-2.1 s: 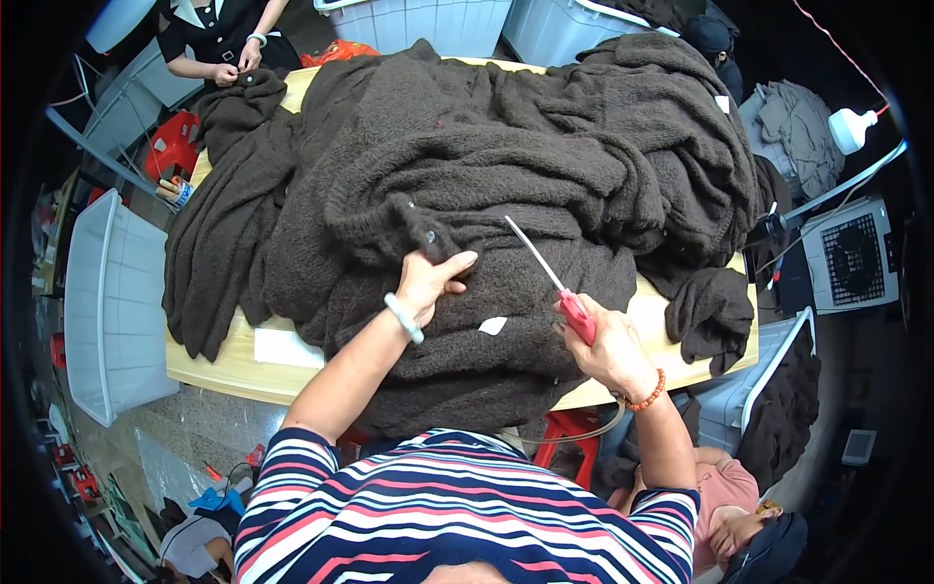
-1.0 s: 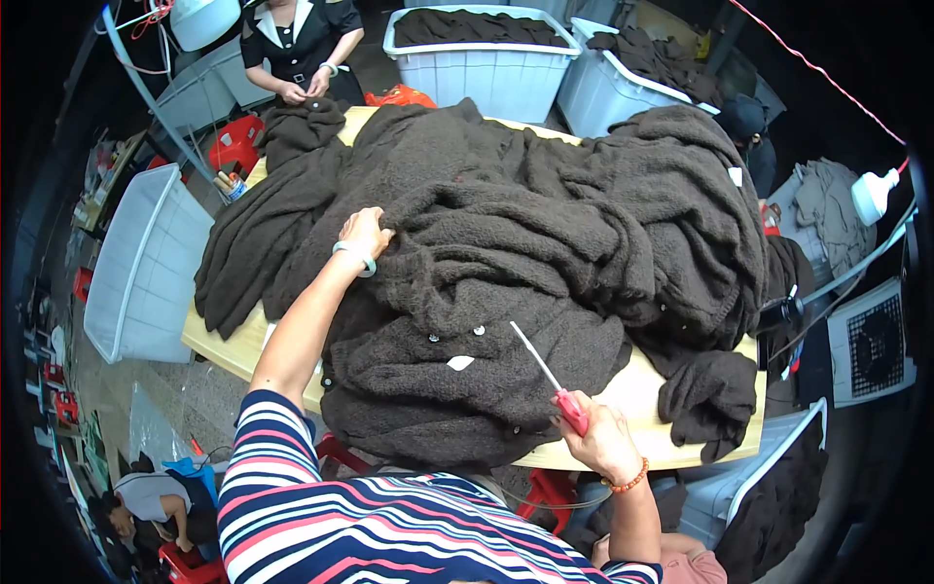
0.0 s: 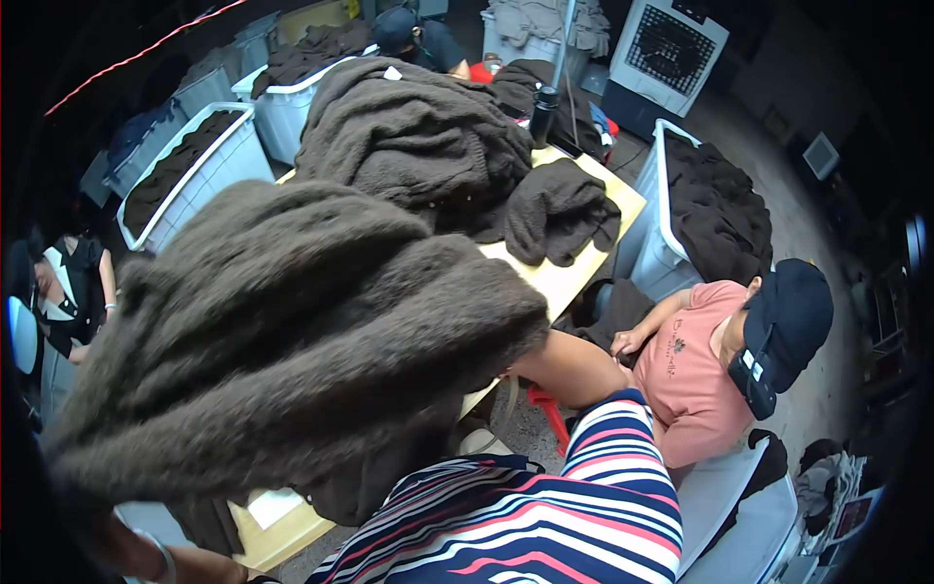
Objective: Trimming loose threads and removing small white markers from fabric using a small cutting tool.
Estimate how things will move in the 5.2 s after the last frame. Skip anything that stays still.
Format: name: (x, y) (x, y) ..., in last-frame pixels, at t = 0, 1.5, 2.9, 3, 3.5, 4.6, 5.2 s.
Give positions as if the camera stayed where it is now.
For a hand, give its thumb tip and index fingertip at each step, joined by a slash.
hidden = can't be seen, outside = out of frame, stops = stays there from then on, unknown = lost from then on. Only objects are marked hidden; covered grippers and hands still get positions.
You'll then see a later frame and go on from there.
red-handled tool with long metal nozzle: hidden (525, 288) (403, 383) (396, 360) (411, 359) (437, 338) (429, 338)
dark brown knit cardigan: (299, 336) (384, 148) stops
dark brown knit cardigan: hidden (365, 358) (298, 323) (298, 323) (295, 318) (299, 328) (300, 318)
right hand: (436, 337)/(416, 313) (516, 305)/(513, 288) (417, 394)/(400, 370) (406, 369)/(402, 353) (420, 377)/(406, 356) (438, 353)/(432, 333) (435, 351)/(424, 331)

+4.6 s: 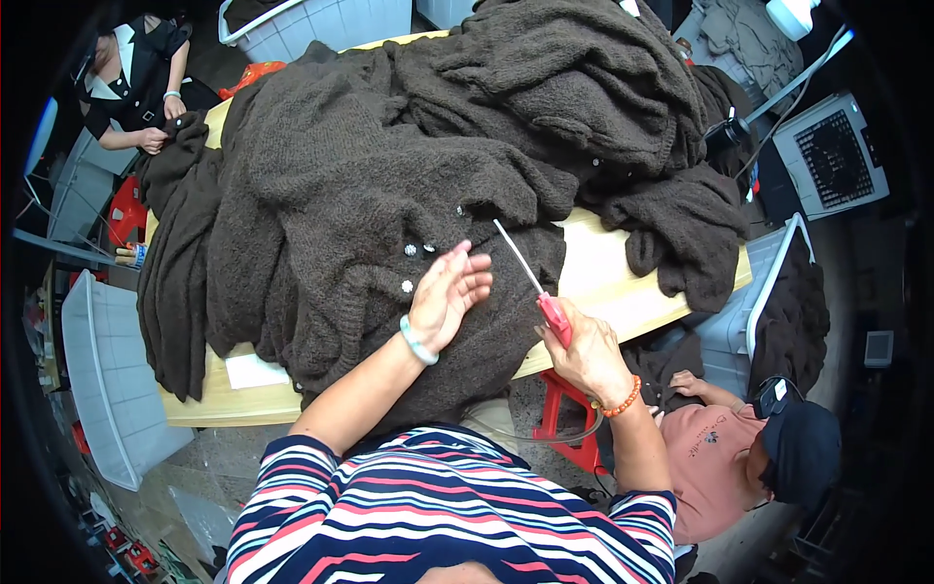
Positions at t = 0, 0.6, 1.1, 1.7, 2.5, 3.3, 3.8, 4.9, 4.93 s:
red-handled tool with long metal nozzle: (552, 312) (547, 310) (548, 303) (543, 319) (530, 328) (545, 330) (557, 319) (537, 342) (533, 347)
dark brown knit cardigan: (394, 204) (406, 198) (411, 196) (408, 194) (411, 205) (385, 214) (386, 213) (351, 242) (353, 236)
left hand: (456, 253)/(469, 246) (434, 202)/(438, 198) (425, 222)/(443, 208) (421, 226)/(440, 220) (440, 239)/(427, 224) (434, 248)/(432, 236) (459, 261)/(469, 252) (418, 288)/(421, 281) (416, 288)/(419, 281)
right hand: (544, 329)/(549, 303) (545, 328)/(546, 299) (550, 323)/(550, 297) (545, 339)/(548, 312) (533, 346)/(536, 324) (546, 348)/(542, 324) (556, 338)/(559, 320) (533, 360)/(531, 339) (532, 365)/(530, 344)

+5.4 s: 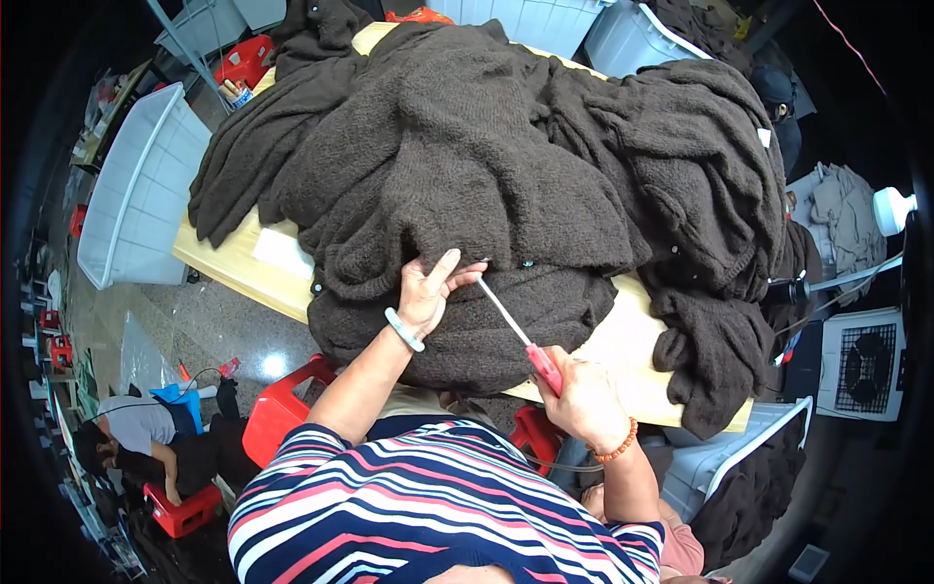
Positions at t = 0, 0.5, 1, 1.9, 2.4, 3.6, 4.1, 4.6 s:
red-handled tool with long metal nozzle: (541, 364) (594, 346) (566, 313) (633, 324) (563, 432) (463, 423) (491, 397) (497, 388)
dark brown knit cardigan: (460, 190) (470, 201) (481, 272) (546, 292) (562, 276) (525, 282) stops
left hand: (451, 252)/(465, 248) (523, 289)/(515, 313) (397, 315)/(392, 323) (507, 360)/(521, 351) (501, 337)/(510, 328) (461, 313)/(463, 308) (478, 287)/(480, 283) (471, 281)/(474, 277)
right hand: (542, 377)/(547, 360) (574, 360)/(577, 341) (556, 328)/(555, 307) (626, 337)/(633, 308) (551, 444)/(564, 423) (458, 439)/(474, 421) (479, 410)/(495, 397) (486, 398)/(500, 391)

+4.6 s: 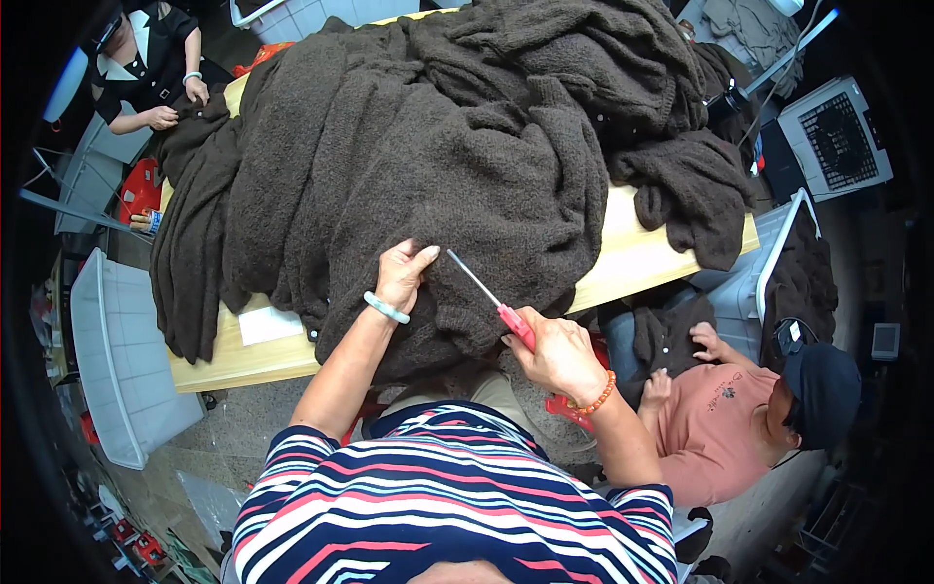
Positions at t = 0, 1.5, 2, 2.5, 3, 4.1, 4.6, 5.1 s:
red-handled tool with long metal nozzle: (514, 323) (538, 364) (568, 383) (541, 331) hidden (565, 267) (610, 130) (543, 195)
dark brown knit cardigan: (482, 212) (493, 214) (518, 204) (547, 208) (661, 154) (512, 35) stops
dark brown knit cardigan: hidden hidden hidden hidden (817, 227) (434, 257) (371, 223) (382, 205)
left hand: (436, 246)/(436, 240) (471, 314)/(436, 267) (502, 331)/(498, 273) (594, 285)/(616, 240) (822, 160)/(817, 128) (390, 387)/(396, 358) (262, 228)/(265, 202) (348, 273)/(339, 269)
right hand: (509, 337)/(519, 324) (533, 381)/(538, 362) (559, 398)/(569, 383) (546, 351)/(552, 331) (694, 226)/(698, 210) (551, 284)/(560, 245) (590, 148)/(589, 131) (524, 214)/(522, 192)

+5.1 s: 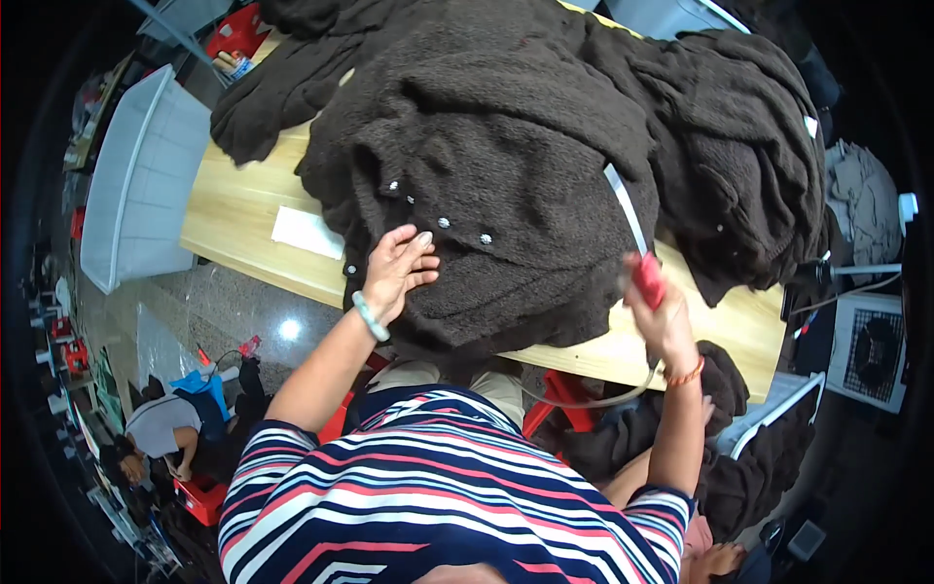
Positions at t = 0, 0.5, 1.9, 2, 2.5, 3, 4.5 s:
red-handled tool with long metal nozzle: (648, 277) (553, 310) (513, 306) (473, 282) (500, 308) (523, 334) (481, 416)
dark brown knit cardigan: (504, 197) (487, 180) (459, 178) (467, 173) (469, 177) (477, 170) (497, 207)
left hand: (426, 236)/(415, 224) (398, 188)/(393, 185) (449, 215)/(446, 215) (442, 214)/(438, 212) (441, 214)/(443, 208) (405, 196)/(421, 197) (437, 301)/(438, 298)
right hand: (623, 284)/(631, 262) (546, 321)/(546, 305) (511, 323)/(522, 312) (477, 299)/(491, 290) (499, 324)/(512, 316) (521, 351)/(525, 329) (485, 432)/(494, 417)

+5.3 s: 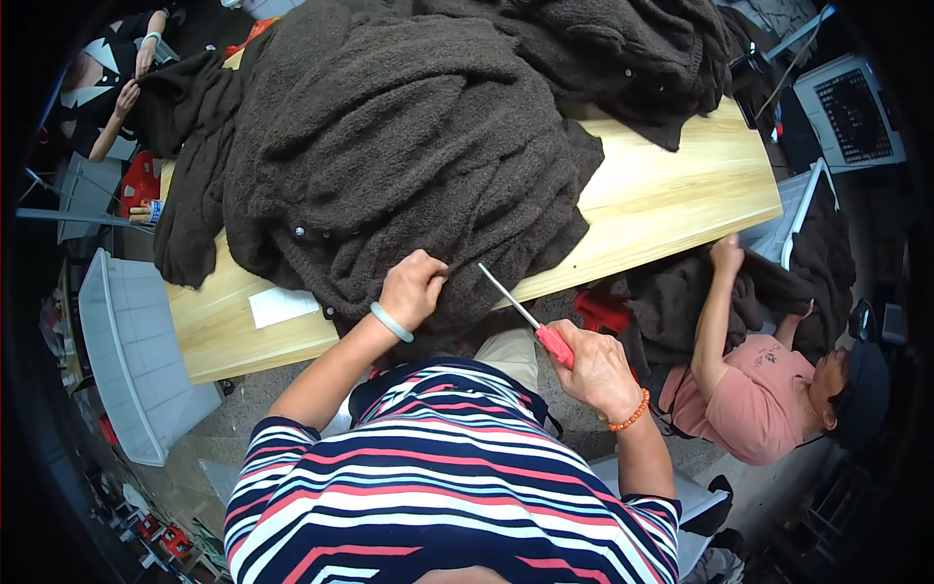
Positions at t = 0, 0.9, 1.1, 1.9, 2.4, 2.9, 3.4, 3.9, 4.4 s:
red-handled tool with long metal nozzle: (552, 342) (493, 352) (503, 345) (482, 355) (488, 338) (492, 353) (472, 348) (462, 371) (467, 351)
left hand: (443, 280)/(441, 268) (407, 263)/(412, 252) (412, 265)/(418, 256) (406, 258)/(415, 248) (402, 260)/(410, 248) (385, 287)/(397, 283) (385, 288)/(392, 287) stops
right hand: (556, 353)/(555, 333) (507, 365)/(515, 355) (516, 357)/(521, 344) (503, 365)/(506, 354) (505, 350)/(509, 339) (508, 361)/(505, 345) (492, 357)/(492, 343) (477, 377)/(473, 360) (489, 357)/(489, 346)

